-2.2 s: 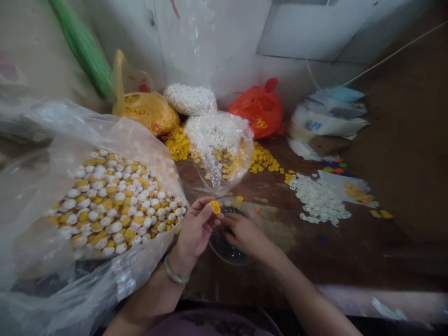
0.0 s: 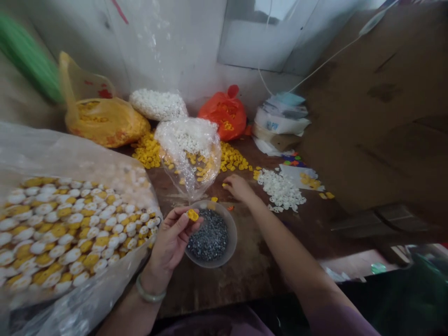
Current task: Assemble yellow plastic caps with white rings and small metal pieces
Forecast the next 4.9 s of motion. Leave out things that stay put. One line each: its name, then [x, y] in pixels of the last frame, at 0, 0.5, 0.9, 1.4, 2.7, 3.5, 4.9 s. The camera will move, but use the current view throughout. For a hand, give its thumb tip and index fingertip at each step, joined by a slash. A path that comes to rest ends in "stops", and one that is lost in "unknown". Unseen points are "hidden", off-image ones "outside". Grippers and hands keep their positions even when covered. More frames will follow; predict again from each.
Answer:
yellow plastic cap shell: [193, 215] [190, 215] [187, 213] [190, 215] [204, 231] [197, 227] [179, 210]
yellow plastic cap shell: [225, 185] [194, 206] [188, 210] [190, 212] [204, 229] [197, 225] [178, 209]
white plastic ring: hidden hidden hidden hidden [227, 210] [203, 223] [182, 207]
left hand: [191, 216]/[189, 211] [190, 217]/[187, 211] [188, 216]/[185, 212] [190, 217]/[185, 210] [207, 232]/[202, 224] [201, 227]/[197, 224] [182, 209]/[179, 205]
right hand: [225, 186]/[224, 184] [196, 208]/[194, 207] [192, 211]/[188, 212] [188, 220]/[190, 210] [226, 208]/[225, 207] [206, 215]/[210, 211] [191, 200]/[190, 196]

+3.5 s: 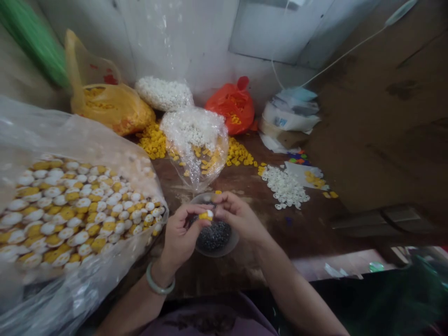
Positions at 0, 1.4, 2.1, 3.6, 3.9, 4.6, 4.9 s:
yellow plastic cap shell: [204, 217] [186, 200] [192, 206] hidden hidden hidden hidden
yellow plastic cap shell: [204, 216] [186, 199] hidden hidden hidden hidden hidden
white plastic ring: [210, 214] [189, 198] hidden hidden hidden hidden hidden
small white plastic cap: hidden [198, 194] [194, 205] hidden hidden hidden hidden
left hand: [208, 218]/[205, 215] [190, 200]/[186, 196] [195, 204]/[189, 201] [172, 191]/[183, 195] [170, 191]/[180, 194] [176, 192]/[183, 194] [175, 193]/[175, 186]
right hand: [214, 206]/[217, 203] [199, 191]/[197, 187] [198, 203]/[192, 202] [85, 233]/[84, 230] [127, 177]/[125, 179] [168, 165]/[167, 164] [181, 183]/[173, 176]

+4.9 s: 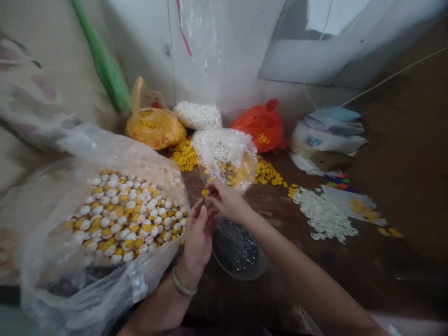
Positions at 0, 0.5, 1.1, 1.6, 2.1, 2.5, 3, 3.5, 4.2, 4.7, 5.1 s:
yellow plastic cap shell: [205, 193] [217, 215] [222, 219] [231, 229] [230, 232] [229, 224] [229, 221] [231, 224] [228, 221] [226, 226] [236, 236]
yellow plastic cap shell: hidden hidden hidden hidden hidden hidden hidden hidden [228, 219] [226, 224] [236, 235]
left hand: [206, 206]/[205, 199] [220, 216]/[216, 208] [220, 215]/[221, 211] [230, 222]/[230, 222] [229, 224]/[229, 226] [227, 222]/[226, 216] [228, 221]/[226, 213] [231, 225]/[228, 215] [229, 224]/[224, 214] [228, 227]/[224, 218] [238, 236]/[229, 225]
right hand: [209, 197]/[203, 190] [239, 223]/[232, 222] [239, 227]/[231, 226] [239, 222]/[236, 227] [235, 224]/[222, 222] [286, 206]/[281, 197] [275, 183]/[274, 179] [262, 193]/[256, 191] [231, 224]/[230, 217] [227, 225]/[222, 211] [236, 236]/[232, 223]

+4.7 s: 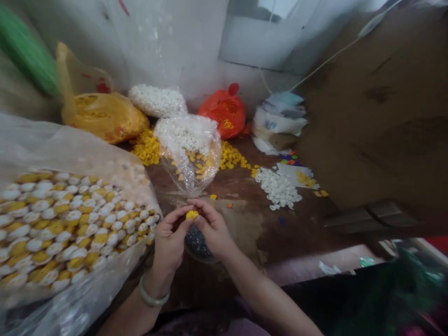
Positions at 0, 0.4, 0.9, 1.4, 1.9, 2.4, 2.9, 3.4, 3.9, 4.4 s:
yellow plastic cap shell: [192, 216] [203, 223] [214, 208] [211, 205] [215, 211] [210, 211] [215, 215] [228, 232] [223, 226] [223, 226]
yellow plastic cap shell: [192, 214] [203, 221] [214, 206] [211, 204] [215, 209] [211, 210] [215, 214] [228, 231] [223, 225] [223, 226]
white plastic ring: hidden hidden hidden hidden hidden [272, 208] [272, 209] [230, 220] stops
left hand: [194, 216]/[191, 207] [204, 223]/[197, 213] [219, 210]/[211, 199] [217, 208]/[209, 200] [220, 213]/[213, 204] [213, 214]/[208, 204] [218, 219]/[213, 210] [228, 234]/[233, 230] [223, 228]/[224, 223] [222, 227]/[223, 225]
right hand: [192, 214]/[187, 201] [203, 223]/[199, 210] [259, 184]/[254, 182] unknown

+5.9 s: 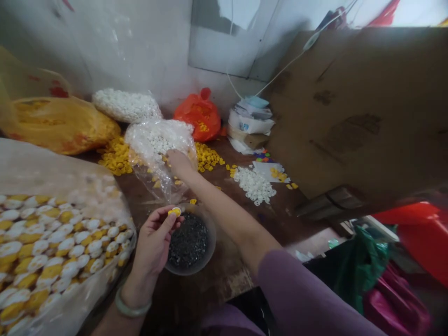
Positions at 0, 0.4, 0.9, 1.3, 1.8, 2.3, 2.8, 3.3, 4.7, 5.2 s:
yellow plastic cap shell: [174, 213] [177, 214] [179, 220] [180, 221] [122, 210] hidden hidden hidden hidden hidden
yellow plastic cap shell: [174, 212] [176, 213] [179, 219] [179, 220] [122, 210] hidden hidden hidden hidden hidden
small white plastic cap: hidden [194, 201] [185, 219] [185, 219] [131, 206] hidden hidden hidden hidden hidden
yellow plastic cap shell: hidden hidden hidden hidden hidden hidden hidden [156, 207] [174, 213] [177, 220]
left hand: [177, 214]/[175, 208] [180, 215]/[177, 209] [185, 222]/[180, 215] [187, 223]/[180, 216] [139, 204]/[158, 200] unknown

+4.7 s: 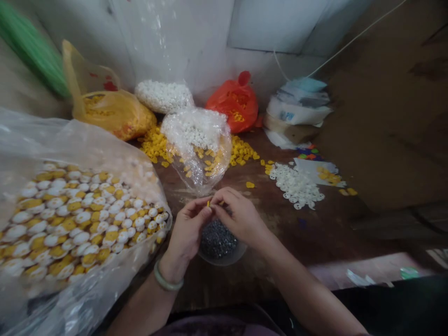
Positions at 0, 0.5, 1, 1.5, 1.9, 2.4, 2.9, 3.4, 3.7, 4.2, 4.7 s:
yellow plastic cap shell: [250, 185] [250, 185] [250, 185] [250, 185] [250, 185] [250, 185] [250, 185] [223, 199] [216, 208] [212, 207] [216, 209]
yellow plastic cap shell: [209, 204] [213, 213] [218, 219] [217, 217] [217, 215] [216, 212] [215, 207] [216, 210] [216, 211] [213, 211] [216, 212]
left hand: [215, 208]/[210, 200] [220, 216]/[216, 207] [221, 219]/[220, 214] [218, 216]/[217, 211] [218, 215]/[216, 209] [217, 213]/[215, 206] [217, 211]/[212, 202] [217, 213]/[213, 206] [217, 213]/[212, 208] [217, 212]/[212, 207] [219, 215]/[214, 203]
right hand: [215, 205]/[213, 209] [218, 204]/[216, 210] [219, 208]/[216, 214] [222, 206]/[213, 211] [223, 206]/[213, 209] [223, 200]/[213, 198] [257, 184]/[252, 180] [224, 200]/[223, 199] [223, 205]/[216, 209] [224, 206]/[212, 212] [221, 213]/[216, 198]

